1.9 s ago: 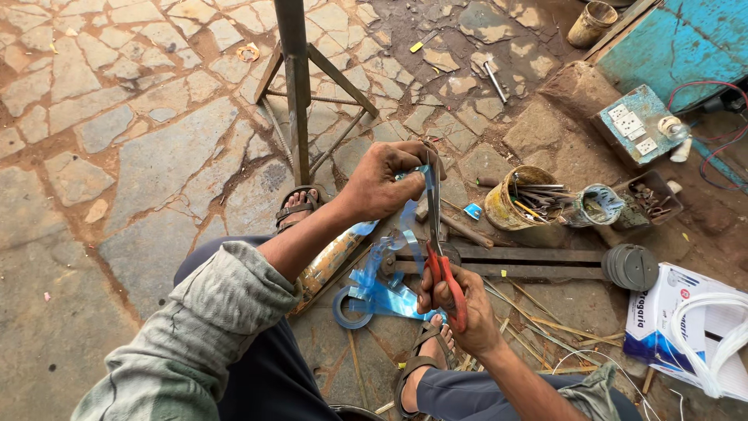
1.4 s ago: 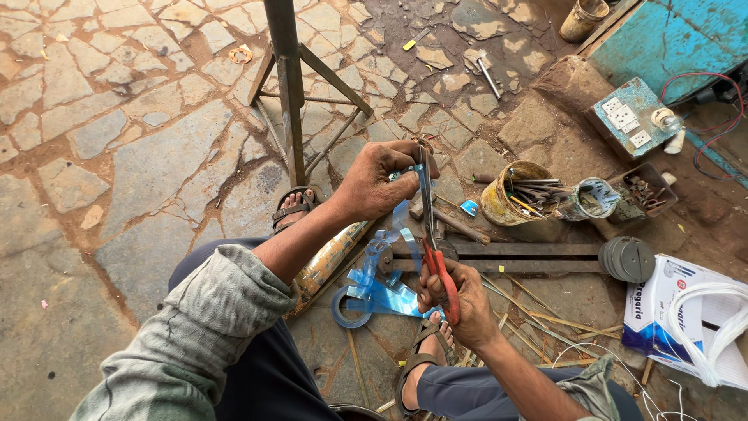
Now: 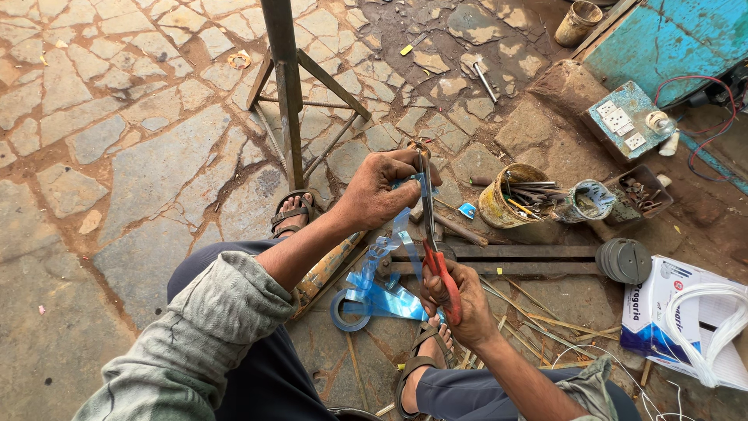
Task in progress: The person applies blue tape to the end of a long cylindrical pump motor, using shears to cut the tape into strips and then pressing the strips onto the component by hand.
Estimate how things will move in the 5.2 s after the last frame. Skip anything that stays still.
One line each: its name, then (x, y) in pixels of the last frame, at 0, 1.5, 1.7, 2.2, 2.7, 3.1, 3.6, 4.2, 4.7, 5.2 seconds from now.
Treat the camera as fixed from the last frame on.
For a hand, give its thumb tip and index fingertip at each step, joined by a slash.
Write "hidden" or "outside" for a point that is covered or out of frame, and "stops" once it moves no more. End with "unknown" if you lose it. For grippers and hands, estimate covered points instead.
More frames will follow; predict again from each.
red-handled shears: (431, 246) (476, 318) (470, 312) (511, 247) (506, 171) (516, 179) (516, 184) (470, 195) (455, 215) (457, 212)
length of blue tape from roll: (411, 187) (345, 213) (382, 198) (410, 215) (454, 205) (460, 207) (464, 206) (430, 208) (375, 184) (370, 182)
left hand: (426, 187)/(431, 191) (371, 158)/(357, 166) (385, 157)/(379, 165) (433, 192)/(434, 152) (460, 217)/(462, 170) (461, 215)/(458, 233) (466, 212)/(463, 228) (432, 152)/(439, 172) (300, 76)/(317, 81) (279, 72)/(298, 76)
right hand: (434, 276)/(429, 291) (452, 318)/(461, 322) (452, 319)/(461, 318) (504, 234)/(502, 235) (470, 211)/(483, 201) (476, 211)/(491, 206) (476, 212)/(492, 207) (428, 221)/(446, 215) (423, 244)/(435, 235) (423, 244)/(434, 240)

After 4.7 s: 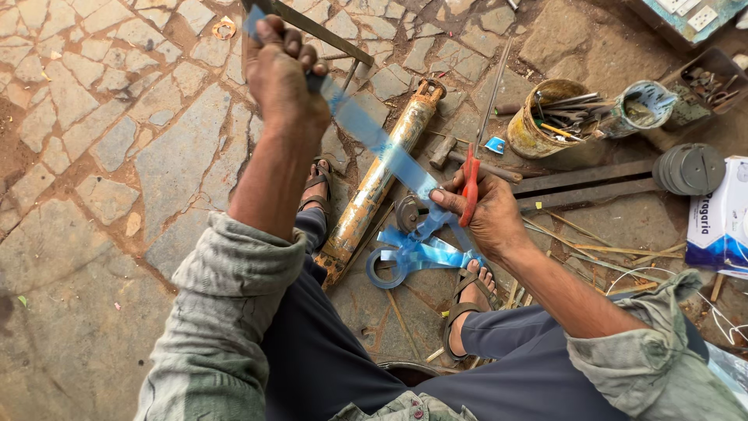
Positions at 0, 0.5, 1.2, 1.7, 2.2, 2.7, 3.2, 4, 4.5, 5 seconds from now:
red-handled shears: (475, 158) (476, 153) (471, 153) (455, 177) (439, 217) (435, 205) (434, 202) (438, 200) (501, 172) (519, 226)
length of blue tape from roll: (374, 138) (368, 137) (374, 145) (442, 196) (390, 101) (404, 138) (402, 141) (412, 149) (443, 182) (380, 169)
left hand: (262, 22)/(283, 24) (238, 24)/(259, 24) (238, 18)/(259, 17) (438, 223)/(433, 216) (380, 101)/(376, 124) (404, 129)/(411, 145) (410, 133)/(418, 146) (411, 148)/(417, 164) (445, 185)/(436, 192) (402, 123)/(386, 136)
right hand: (440, 197)/(453, 184) (440, 197)/(453, 190) (438, 205)/(451, 190) (441, 224)/(451, 206) (457, 255)/(440, 258) (435, 238)/(439, 247) (433, 234)/(437, 246) (440, 230)/(441, 242) (461, 199)/(472, 189) (495, 240)/(507, 240)

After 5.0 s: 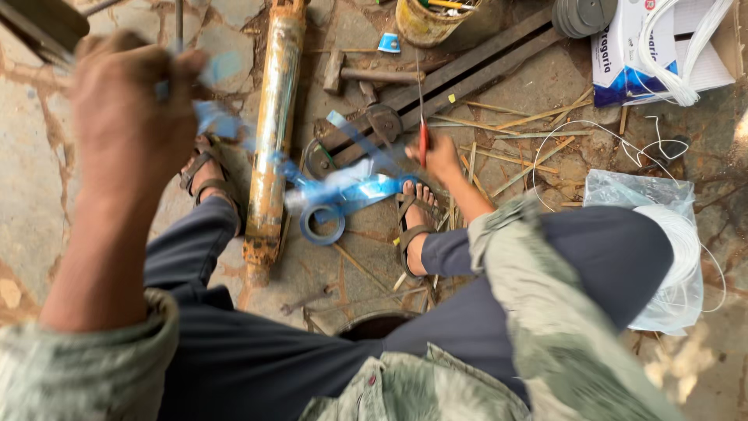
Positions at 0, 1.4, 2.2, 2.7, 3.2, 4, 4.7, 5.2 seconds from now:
red-handled shears: (423, 126) outside outside outside (300, 100) (291, 89) (302, 62) (304, 56)
length of blue tape from roll: (240, 131) (275, 45) (256, 43) (187, 0) (172, 89) (160, 99) (148, 71) (159, 82)
left hand: (207, 70)/(200, 96) (272, 41)/outside (261, 60)/(279, 74) (229, 47)/(240, 55) outside outside outside outside
right hand: (406, 150)/(417, 145) (303, 52)/(305, 20) (277, 36)/outside (259, 58)/(283, 29) (283, 117)/(295, 106) (270, 134)/(279, 105) (285, 117)/(300, 98) (287, 117)/(300, 105)

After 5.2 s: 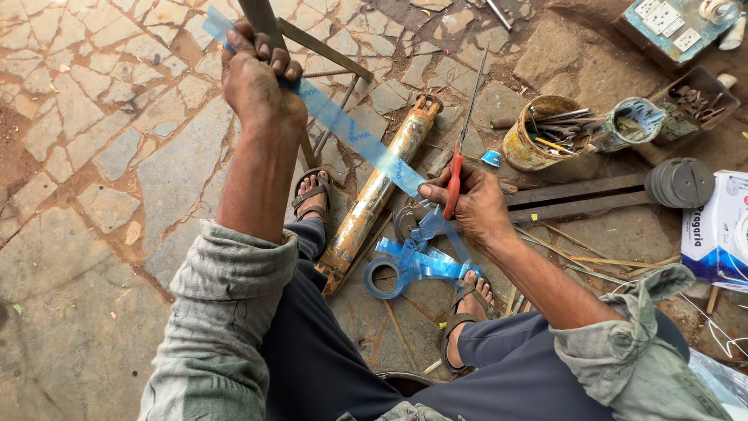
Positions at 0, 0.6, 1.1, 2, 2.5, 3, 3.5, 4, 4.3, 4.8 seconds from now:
red-handled shears: (457, 158) (455, 175) (459, 182) (430, 207) (431, 204) (431, 197) (494, 185) (486, 176) (508, 170) (517, 283)
length of blue tape from roll: (360, 140) (385, 169) (423, 202) (405, 145) (408, 149) (414, 160) (427, 205) (434, 187) (441, 190) (366, 174)
left hand: (227, 34)/(248, 30) (371, 127)/(339, 61) (409, 202)/(405, 201) (395, 138)/(403, 150) (403, 136)/(402, 153) (403, 145)/(409, 161) (422, 186)/(427, 187) (435, 185)/(441, 199) (449, 195)/(421, 193) (367, 113)/(356, 116)
right hand: (425, 192)/(437, 188) (428, 201)/(438, 189) (444, 202)/(449, 183) (430, 235)/(428, 243) (426, 236)/(427, 240) (426, 229)/(429, 237) (480, 186)/(468, 190) (452, 206)/(468, 197) (469, 200)/(491, 193) (499, 276)/(502, 277)

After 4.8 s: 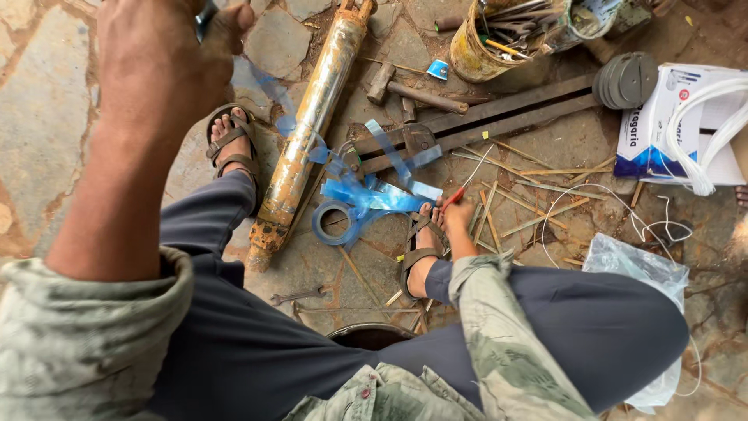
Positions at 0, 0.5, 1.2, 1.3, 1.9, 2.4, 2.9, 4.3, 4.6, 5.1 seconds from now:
red-handled shears: (459, 193) (478, 164) (479, 23) (479, 14) (498, 16) (490, 20) (401, 86) (466, 59) (376, 161) (375, 138)
length of blue tape from roll: (275, 96) (274, 111) (385, 104) (394, 91) (421, 86) (422, 81) (314, 115) (344, 149) (171, 76) (236, 106)
left hand: (242, 6)/(226, 11) (295, 7)/(293, 14) (413, 99)/(414, 72) (409, 91)/(418, 94) (414, 85)/(401, 117) (403, 68)/(394, 106) outside (341, 109)/(343, 97) outside/(289, 7) (315, 41)/(335, 48)
right hand: (442, 189)/(445, 189) (462, 142)/(466, 154) (421, 90)/(450, 71) (422, 81)/(448, 69) (432, 73)/(462, 62) (427, 82)/(450, 74) (364, 126)/(380, 111) (418, 105)/(442, 75) (393, 218)/(378, 202) (376, 191)/(364, 180)

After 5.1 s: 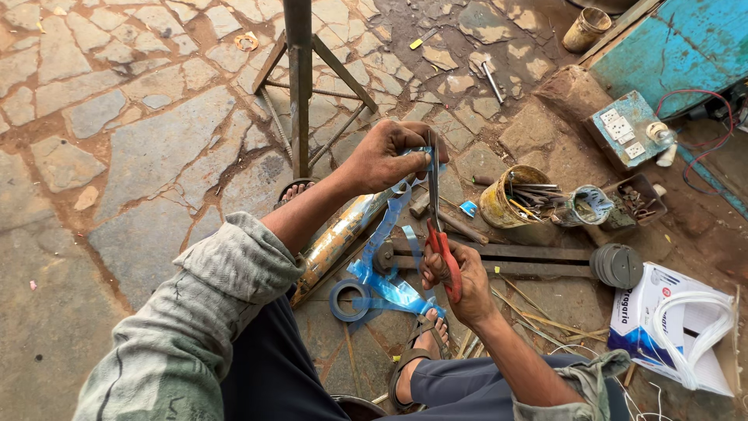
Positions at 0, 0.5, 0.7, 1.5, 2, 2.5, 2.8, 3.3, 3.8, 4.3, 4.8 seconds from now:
red-handled shears: (436, 232) (442, 229) (446, 225) (507, 241) (478, 312) (484, 325) stops
length of blue tape from roll: (417, 166) (425, 168) (431, 172) (392, 225) (386, 218) (389, 215) (385, 221) (383, 268) (383, 268) hidden hidden
bunch of cut blue tape strips: (400, 294) (400, 294) (400, 294) (400, 294) (400, 294) (404, 290) (404, 290) (444, 295) (430, 262) (397, 227) (402, 243)
left hand: (428, 162)/(436, 169) (429, 166)/(442, 172) (434, 172)/(443, 178) (381, 200)/(377, 198) (372, 210)/(363, 206) (366, 217)/(360, 212) (371, 217)/(364, 209) (463, 236)/(454, 229) (447, 250)/(459, 259) (408, 231)/(416, 224) (401, 242)/(420, 253)
right hand: (434, 259)/(422, 256) (437, 255)/(432, 266) (438, 252)/(434, 264) (484, 250)/(487, 259) (462, 320)/(472, 331) (412, 318)/(443, 288) (423, 312)/(430, 300) (469, 316)/(460, 303) (487, 211)/(508, 190) (421, 277)/(410, 280) (429, 273)/(423, 275)

